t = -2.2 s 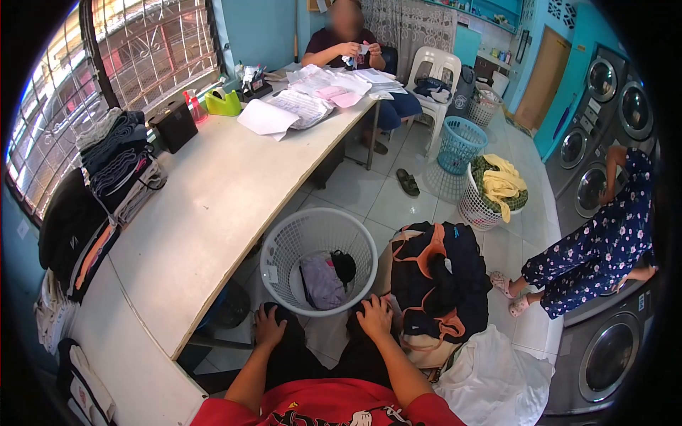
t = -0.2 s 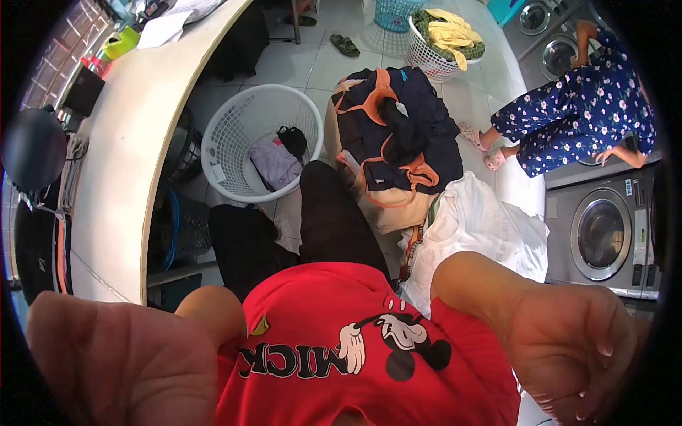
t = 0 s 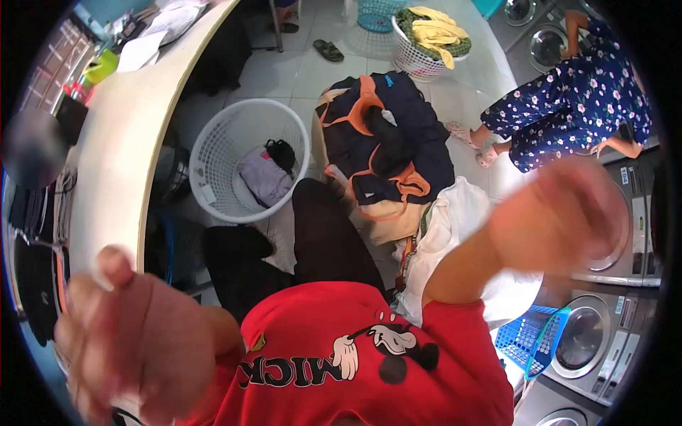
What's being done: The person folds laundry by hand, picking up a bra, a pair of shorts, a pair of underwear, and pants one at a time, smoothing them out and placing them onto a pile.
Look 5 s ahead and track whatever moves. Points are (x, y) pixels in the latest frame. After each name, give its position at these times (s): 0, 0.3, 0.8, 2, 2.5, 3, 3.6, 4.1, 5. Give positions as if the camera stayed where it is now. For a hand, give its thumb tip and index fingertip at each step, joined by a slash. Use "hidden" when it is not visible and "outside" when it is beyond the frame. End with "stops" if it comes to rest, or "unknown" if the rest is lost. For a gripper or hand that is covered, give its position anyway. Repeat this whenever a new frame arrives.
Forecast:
black underwear: (389, 144) (389, 144) (387, 97) (290, 181) (280, 180) (266, 124) (284, 175) (279, 148) (296, 159)
left hand: (154, 400)/(118, 354) (244, 211)/(251, 198) (309, 219)/(311, 204) (256, 199)/(262, 177) (203, 174)/(201, 161) (183, 137)/(197, 114) (223, 180)/(234, 163) (202, 145)/(198, 140) (292, 128)/(291, 120)
right hand: (586, 228)/(578, 180) (394, 130)/(404, 118) (388, 108)/(398, 105) (309, 154)/(302, 144) (335, 158)/(334, 149) (356, 78)/(340, 58) (353, 170)/(354, 170) (365, 117)/(369, 116) (290, 119)/(286, 94)

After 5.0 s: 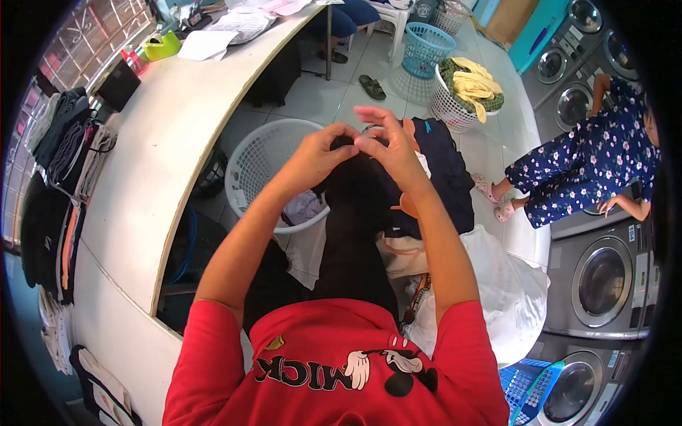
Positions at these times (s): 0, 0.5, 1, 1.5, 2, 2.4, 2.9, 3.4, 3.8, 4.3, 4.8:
black underwear: (355, 177) (345, 177) (353, 198) (353, 255) (357, 255) (355, 238) (352, 234) (351, 241) (354, 237) (356, 226) (355, 244)
left hand: (356, 150)/(354, 143) (306, 140)/(314, 132) (290, 221)/(294, 215) (310, 285)/(311, 269) (310, 276)/(312, 265) (300, 242)/(303, 241) (293, 234)/(296, 235) (307, 245)/(304, 248) (320, 261)/(321, 235) (305, 237)/(313, 225) (299, 223)/(301, 216)
right hand: (357, 141)/(356, 120) (388, 192)/(382, 175) (420, 225)/(424, 217) (398, 291)/(399, 281) (401, 285)/(405, 278) (417, 239)/(414, 242) (413, 228)/(414, 233) (395, 240)/(398, 245) (396, 254)/(399, 238) (407, 244)/(404, 232) (416, 228)/(416, 212)

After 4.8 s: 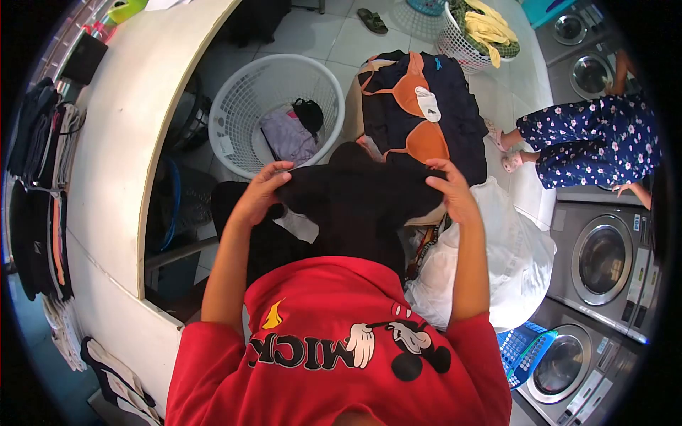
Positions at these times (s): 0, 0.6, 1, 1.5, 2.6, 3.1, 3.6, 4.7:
black underwear: (357, 198) (378, 199) (383, 198) (361, 202) (358, 213) (357, 203) (362, 199) (354, 203)
left hand: (289, 174)/(292, 165) (360, 178)/(349, 160) (368, 200)/(374, 184) (347, 202)/(354, 186) (341, 238)/(349, 208) (345, 205)/(343, 193) (345, 206)/(353, 195) (345, 194)/(341, 188)
right hand: (428, 181)/(429, 161) (418, 180)/(426, 162) (404, 176)/(412, 154) (375, 169)/(368, 160) (369, 244)/(364, 228) (368, 204)/(374, 195) (377, 213)/(374, 200) (366, 204)/(366, 196)

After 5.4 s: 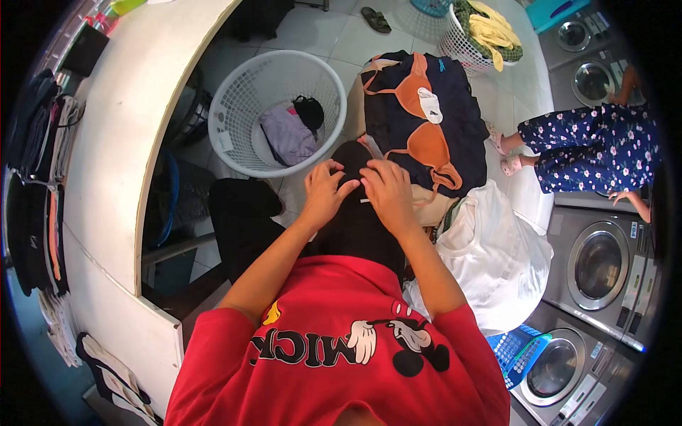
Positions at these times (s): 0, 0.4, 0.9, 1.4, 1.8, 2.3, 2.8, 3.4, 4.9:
black underwear: (355, 187) (352, 190) (347, 163) (345, 179) (340, 185) (327, 191) (309, 210) (303, 123) (312, 122)
left hand: (355, 186)/(345, 176) (341, 171)/(330, 168) (339, 173)/(337, 171) (323, 168)/(330, 169) (315, 166)/(328, 164) (309, 158)/(314, 174) (256, 160)/(278, 153) (244, 169)/(245, 165) (258, 194)/(259, 191)
right hand: (363, 184)/(367, 175) (370, 192)/(372, 170) (355, 178)/(361, 158) (352, 181)/(350, 164) (345, 175)/(339, 167) (324, 205)/(319, 192) (298, 224)/(304, 204) (314, 124)/(326, 106) (428, 131)/(427, 121)

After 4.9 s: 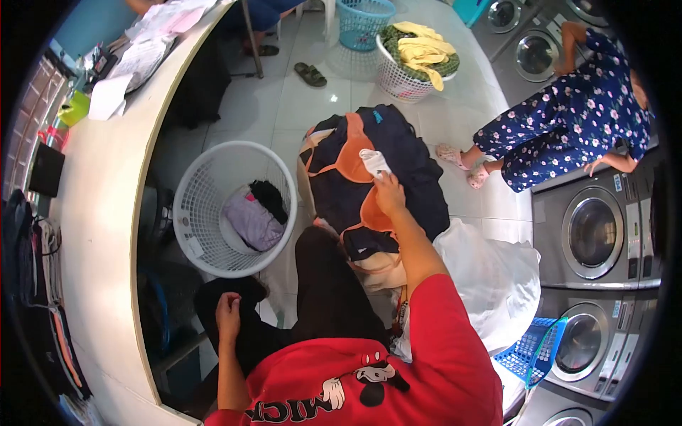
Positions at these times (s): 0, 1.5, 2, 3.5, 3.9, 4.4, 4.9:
small white sock: (375, 164) (103, 224) (98, 245) stops
orange bra: (365, 182) (373, 183) (327, 188) (219, 229) (235, 240) (241, 247) (249, 252)
left hand: (235, 301)/(235, 298) (97, 234)/(97, 217) (221, 226)/(196, 173) (182, 214)/(180, 191) (199, 234)/(204, 218) (196, 239)/(201, 228) (229, 242)/(221, 234)
right hand: (379, 191)/(376, 180) (393, 211)/(405, 204) (343, 176)/(336, 171) (279, 294)/(272, 282) (257, 231)/(263, 192) (259, 228)/(266, 214) (244, 241)/(252, 214)

